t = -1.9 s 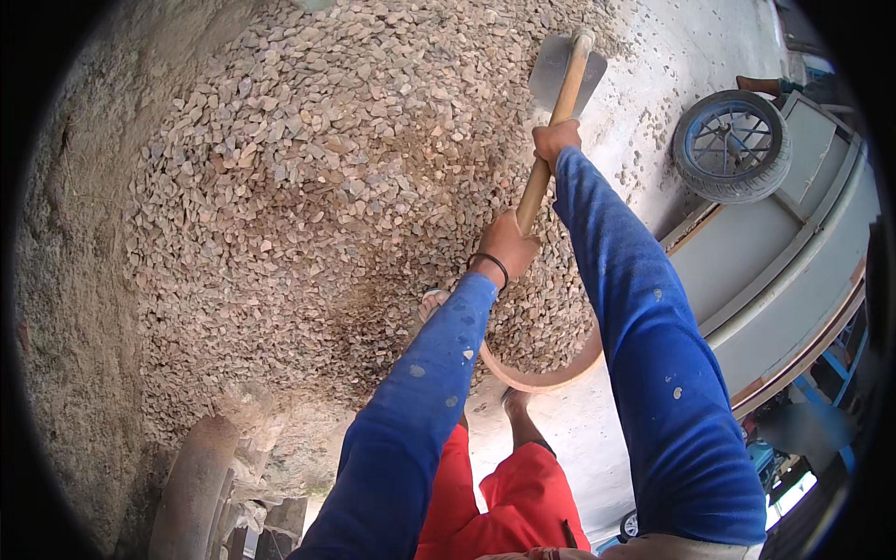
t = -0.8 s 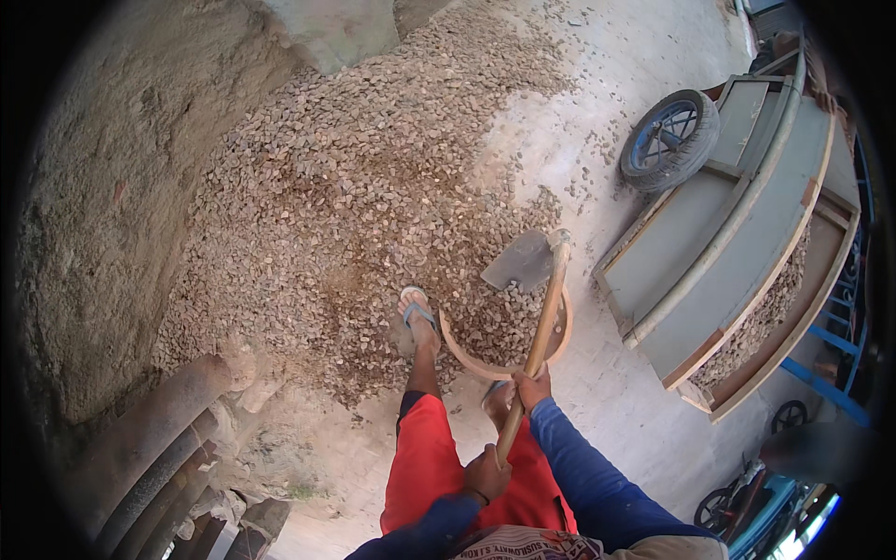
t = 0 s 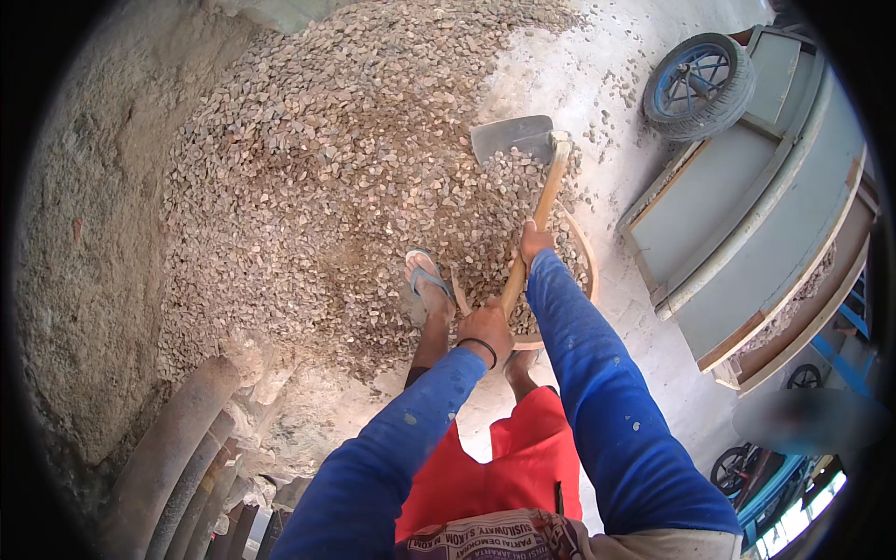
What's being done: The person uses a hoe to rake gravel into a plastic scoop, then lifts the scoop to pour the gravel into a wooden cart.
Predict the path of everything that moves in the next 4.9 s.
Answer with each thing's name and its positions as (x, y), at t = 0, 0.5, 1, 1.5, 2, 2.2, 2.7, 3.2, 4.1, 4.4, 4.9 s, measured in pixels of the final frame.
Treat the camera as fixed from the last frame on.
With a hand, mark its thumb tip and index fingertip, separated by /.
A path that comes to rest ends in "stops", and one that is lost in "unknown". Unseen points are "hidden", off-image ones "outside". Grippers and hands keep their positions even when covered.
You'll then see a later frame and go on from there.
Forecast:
hoe with wooden handle: (546, 200) (560, 334) (577, 87) (544, 59) stops
peach plastic scoop: (525, 284) (525, 284) (525, 284) (525, 284) (527, 292) (535, 285) (526, 293) (522, 373) (788, 411) (812, 381) (860, 293)
left hand: (501, 325)/(493, 311) (523, 478)/(510, 465) (441, 340)/(451, 347) (444, 303)/(448, 311) (456, 293)/(453, 290) (471, 284)/(478, 292) (477, 315)/(479, 325) (446, 425)/(452, 441) (763, 371)/(748, 377) (815, 311)/(798, 327) (838, 200)/(838, 210)
right hand: (534, 214)/(530, 229) (529, 376)/(534, 373) (591, 115)/(590, 113) (606, 161)/(600, 168) (587, 237)/(585, 248) (590, 233)/(591, 250) (578, 271)/(582, 280) (596, 347)/(591, 353) (778, 421)/(762, 432) (799, 404)/(788, 409) (873, 300)/(869, 300)

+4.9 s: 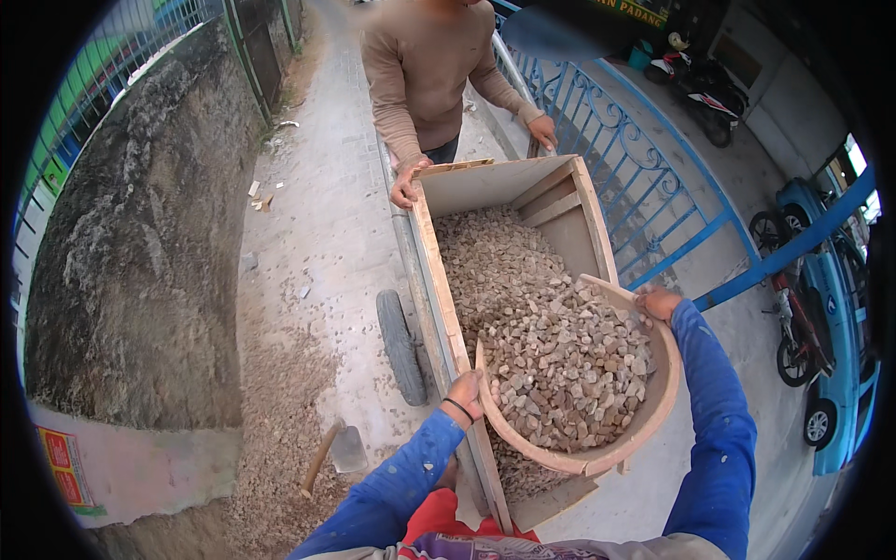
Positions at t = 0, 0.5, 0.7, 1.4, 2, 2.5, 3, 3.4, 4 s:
peach plastic scoop: (577, 375) (577, 320) (586, 300) (614, 434) (569, 509) (580, 507) (599, 528) (610, 552) outside
left hand: (479, 371)/(488, 375) (474, 333)/(483, 334) (472, 299)/(483, 301) (504, 437)/(519, 435) (475, 486)/(479, 484) (497, 493)/(496, 488) (523, 510)/(505, 496) (581, 551)/(573, 547) outside
right hand: (635, 301)/(633, 305) (619, 230)/(617, 237) (634, 203)/(637, 214) (702, 352)/(684, 365) (647, 472)/(635, 466) (657, 440)/(641, 437) (675, 476)/(649, 483) (661, 494)/(640, 496) (625, 550)/(637, 539)

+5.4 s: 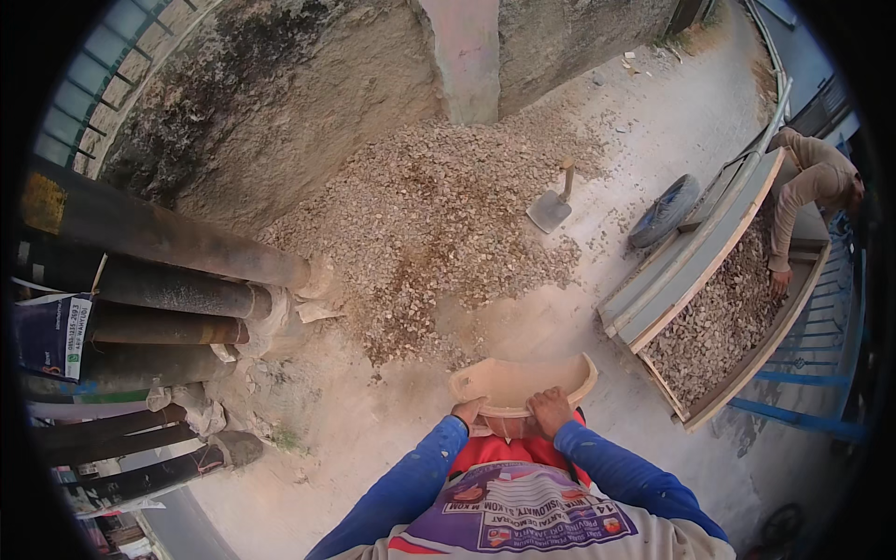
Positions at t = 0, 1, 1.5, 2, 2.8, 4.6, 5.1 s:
hoe with wooden handle: (563, 195) (563, 195) (563, 195) (539, 209) (536, 152) (558, 158) (495, 190)
peach plastic scoop: (522, 389) (510, 327) (523, 323) stops
left hand: (480, 391)/(482, 407) (495, 347)/(488, 351) (587, 144)/(576, 134) (516, 233)/(515, 229) (486, 209)/(481, 206) (511, 215)/(508, 213) (466, 237)/(467, 235)
right hand: (530, 417)/(534, 405) (544, 357)/(549, 360) (534, 338)/(535, 341) (544, 278)/(541, 285) (508, 150)/(516, 152) (526, 163)/(534, 167) (478, 199)/(489, 202)

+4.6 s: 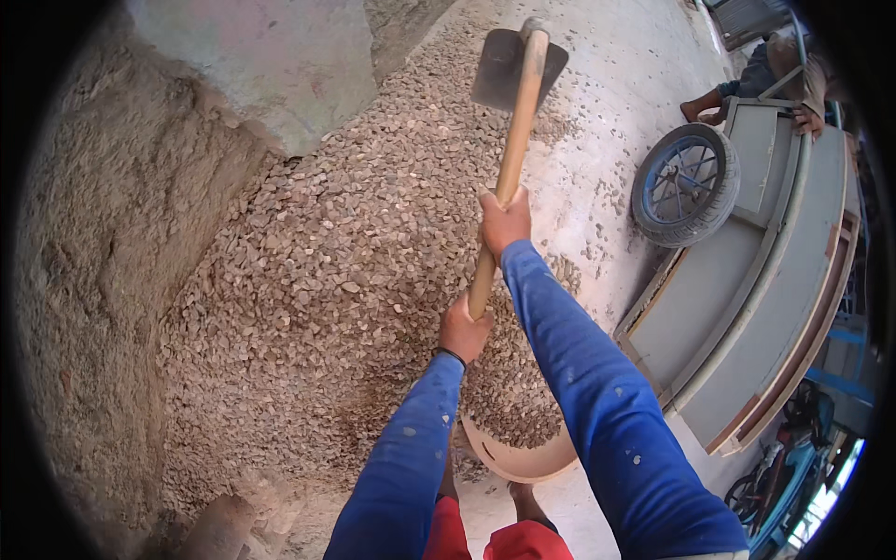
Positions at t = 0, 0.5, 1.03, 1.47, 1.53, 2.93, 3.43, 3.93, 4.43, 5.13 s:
hoe with wooden handle: (517, 143) (420, 246) (497, 367) (554, 319) (567, 277) (503, 374) (571, 391) (553, 289) (541, 395) (594, 330)
left hand: (488, 321)/(476, 311) (428, 407)/(426, 397) (519, 509)/(509, 499) (529, 473)/(520, 463) (532, 421)/(524, 408) (529, 501)/(512, 494) (549, 530)/(534, 522) (511, 377)/(506, 371) (516, 521)/(504, 507) (577, 412)/(574, 408)
right hand: (481, 199)/(497, 200) (407, 306)/(426, 295) (489, 428)/(502, 416) (531, 392)/(542, 383) (542, 334)/(552, 327) (496, 412)/(514, 398) (548, 450)/(556, 441) (547, 293)/(531, 308) (527, 427)/(526, 434) (571, 342)/(577, 345)

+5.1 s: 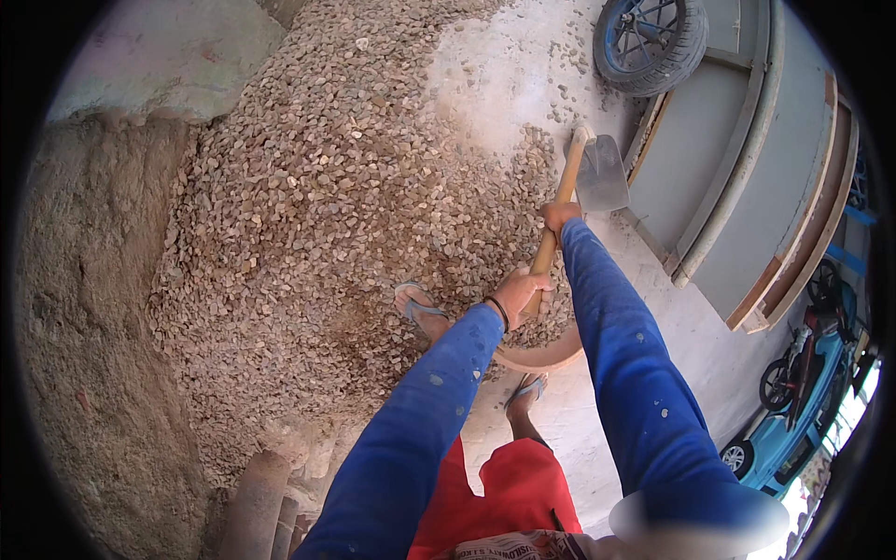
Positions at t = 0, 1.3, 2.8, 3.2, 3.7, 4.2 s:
hoe with wooden handle: (566, 193) (556, 302) (532, 319) (575, 359) (417, 410) (414, 411)
peach plastic scoop: (535, 319) (535, 319) (535, 319) (535, 319) (535, 319) (532, 300)
left hand: (553, 283)/(551, 280) (564, 455)/(550, 445) (577, 431)/(554, 427) (612, 474)/(598, 473) (466, 471)/(462, 468) (482, 405)/(497, 404)
right hand: (541, 209)/(551, 212) (543, 384)/(548, 377) (525, 351)/(530, 349) (576, 413)/(579, 406) (549, 347)/(554, 337) (597, 270)/(606, 266)

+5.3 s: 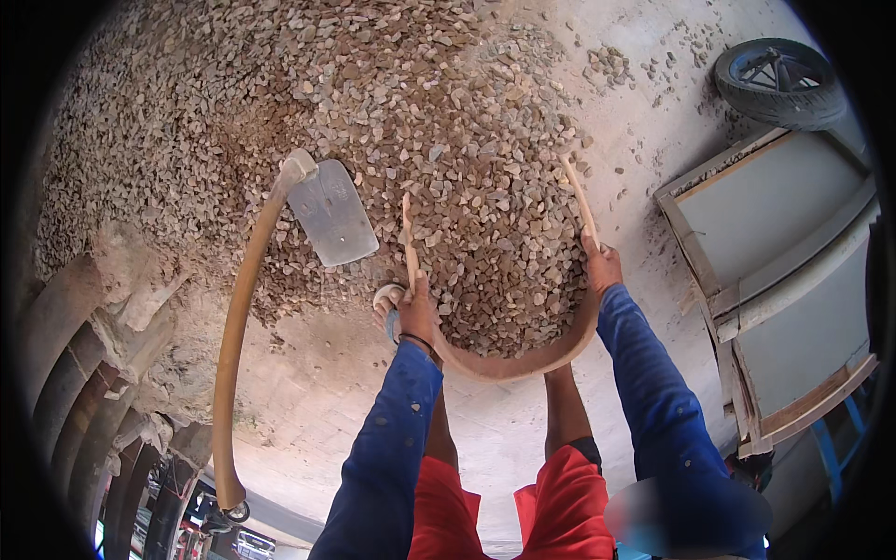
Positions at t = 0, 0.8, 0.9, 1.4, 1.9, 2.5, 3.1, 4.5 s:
peach plastic scoop: (501, 273) (474, 543) outside outside (758, 516) hidden hidden (467, 509)
left hand: (420, 270)/(426, 293) (322, 548)/(330, 536) outside outside (791, 498)/(768, 504) unknown
right hand: (584, 231)/(583, 256) (629, 517)/(601, 504) outside (744, 553)/(720, 555) (740, 525)/(726, 532) unknown

